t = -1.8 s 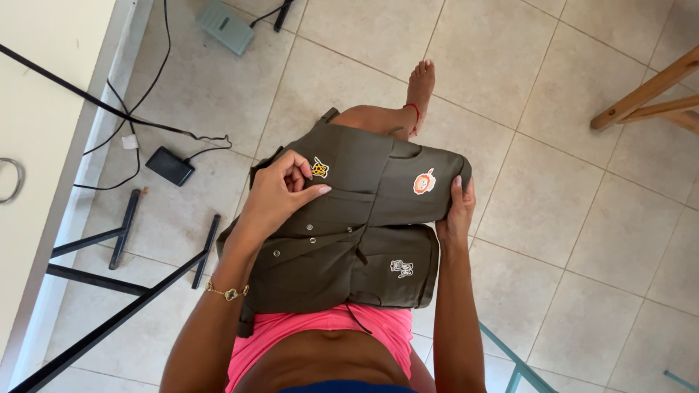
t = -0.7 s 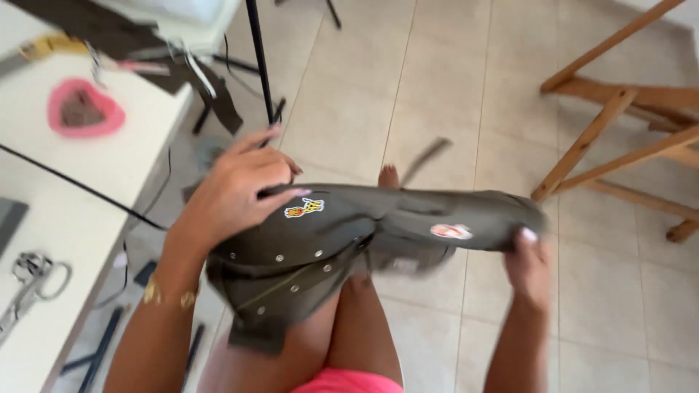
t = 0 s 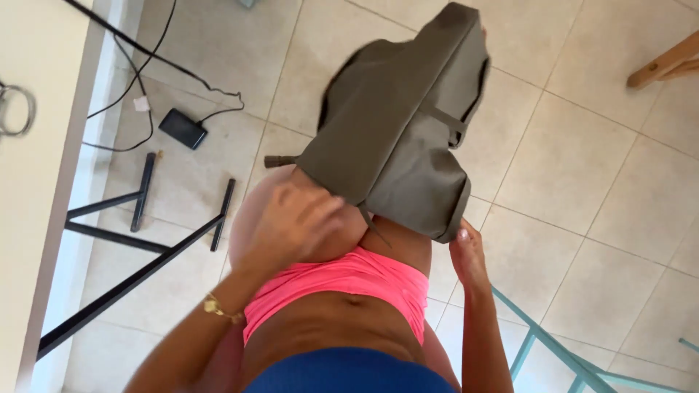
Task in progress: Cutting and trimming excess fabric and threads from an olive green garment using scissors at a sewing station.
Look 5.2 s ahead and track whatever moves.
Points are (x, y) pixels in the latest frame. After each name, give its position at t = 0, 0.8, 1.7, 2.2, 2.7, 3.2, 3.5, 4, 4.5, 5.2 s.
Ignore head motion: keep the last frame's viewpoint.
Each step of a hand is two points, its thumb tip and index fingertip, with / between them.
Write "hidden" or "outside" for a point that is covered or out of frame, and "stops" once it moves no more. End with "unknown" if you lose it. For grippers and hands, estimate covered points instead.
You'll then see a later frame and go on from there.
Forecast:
olive green romper with animal patches: (395, 136) (389, 126) (391, 130) (392, 129) (399, 129) (393, 119) (407, 99) (423, 119) outside (396, 151)
left hand: (337, 214)/(341, 195) (331, 190)/(329, 187) (336, 182)/(328, 184) (354, 169)/(345, 157) (424, 81)/(427, 79) (412, 61)/(407, 53) (396, 67)/(392, 55) (444, 22)/outside outside (342, 233)/(334, 197)
right hand: (459, 229)/(444, 216) (469, 218)/(466, 208) (482, 209)/(479, 199) (486, 204)/(467, 189) (469, 217)/(452, 222) (461, 206)/(461, 218) (495, 122)/(464, 119) (571, 106)/(562, 94) (657, 197)/(648, 216) (418, 281)/(415, 281)

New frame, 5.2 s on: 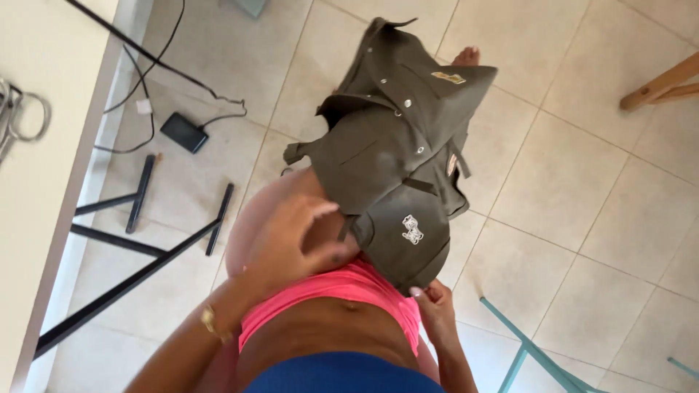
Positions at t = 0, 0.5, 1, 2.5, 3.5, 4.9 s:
left hand: (341, 237)/(334, 201) (326, 214)/(337, 203) (312, 197)/(310, 194) (294, 196)/(280, 164) (272, 264)/(269, 263) (263, 255)/(261, 256)
right hand: (413, 287)/(410, 287) (403, 301)/(414, 320) (360, 311)/(352, 306) (450, 202)/(460, 191) (360, 259)/(357, 269) (362, 257)/(361, 262)

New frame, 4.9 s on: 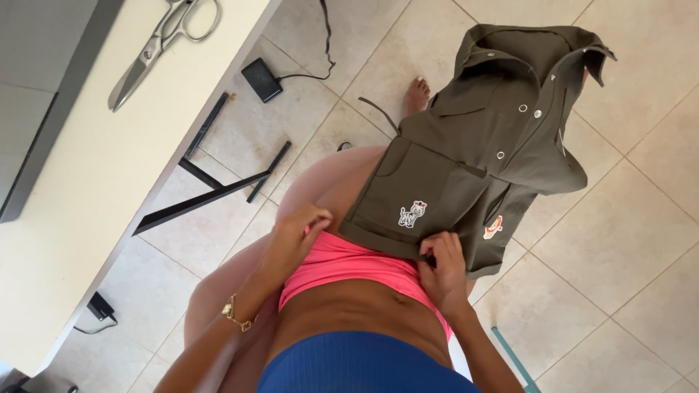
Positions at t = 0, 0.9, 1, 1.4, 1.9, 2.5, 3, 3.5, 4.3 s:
olive green romper with animal patches: (486, 158) (467, 147) (466, 145) (454, 140) (461, 147) (461, 147) (461, 147) (451, 158) (474, 156)
left hand: (332, 221)/(329, 220) (320, 221)/(312, 217) (324, 221)/(318, 221) (50, 257)/(40, 257) outside (374, 194)/(381, 155) (365, 162)/(355, 151) (391, 126)/(381, 152) (378, 112)/(379, 132)
right hand: (422, 252)/(423, 256) (429, 248)/(420, 247) (432, 250)/(423, 248) (406, 239)/(403, 227) outside outside outside (530, 188)/(516, 186) (461, 209)/(478, 207)

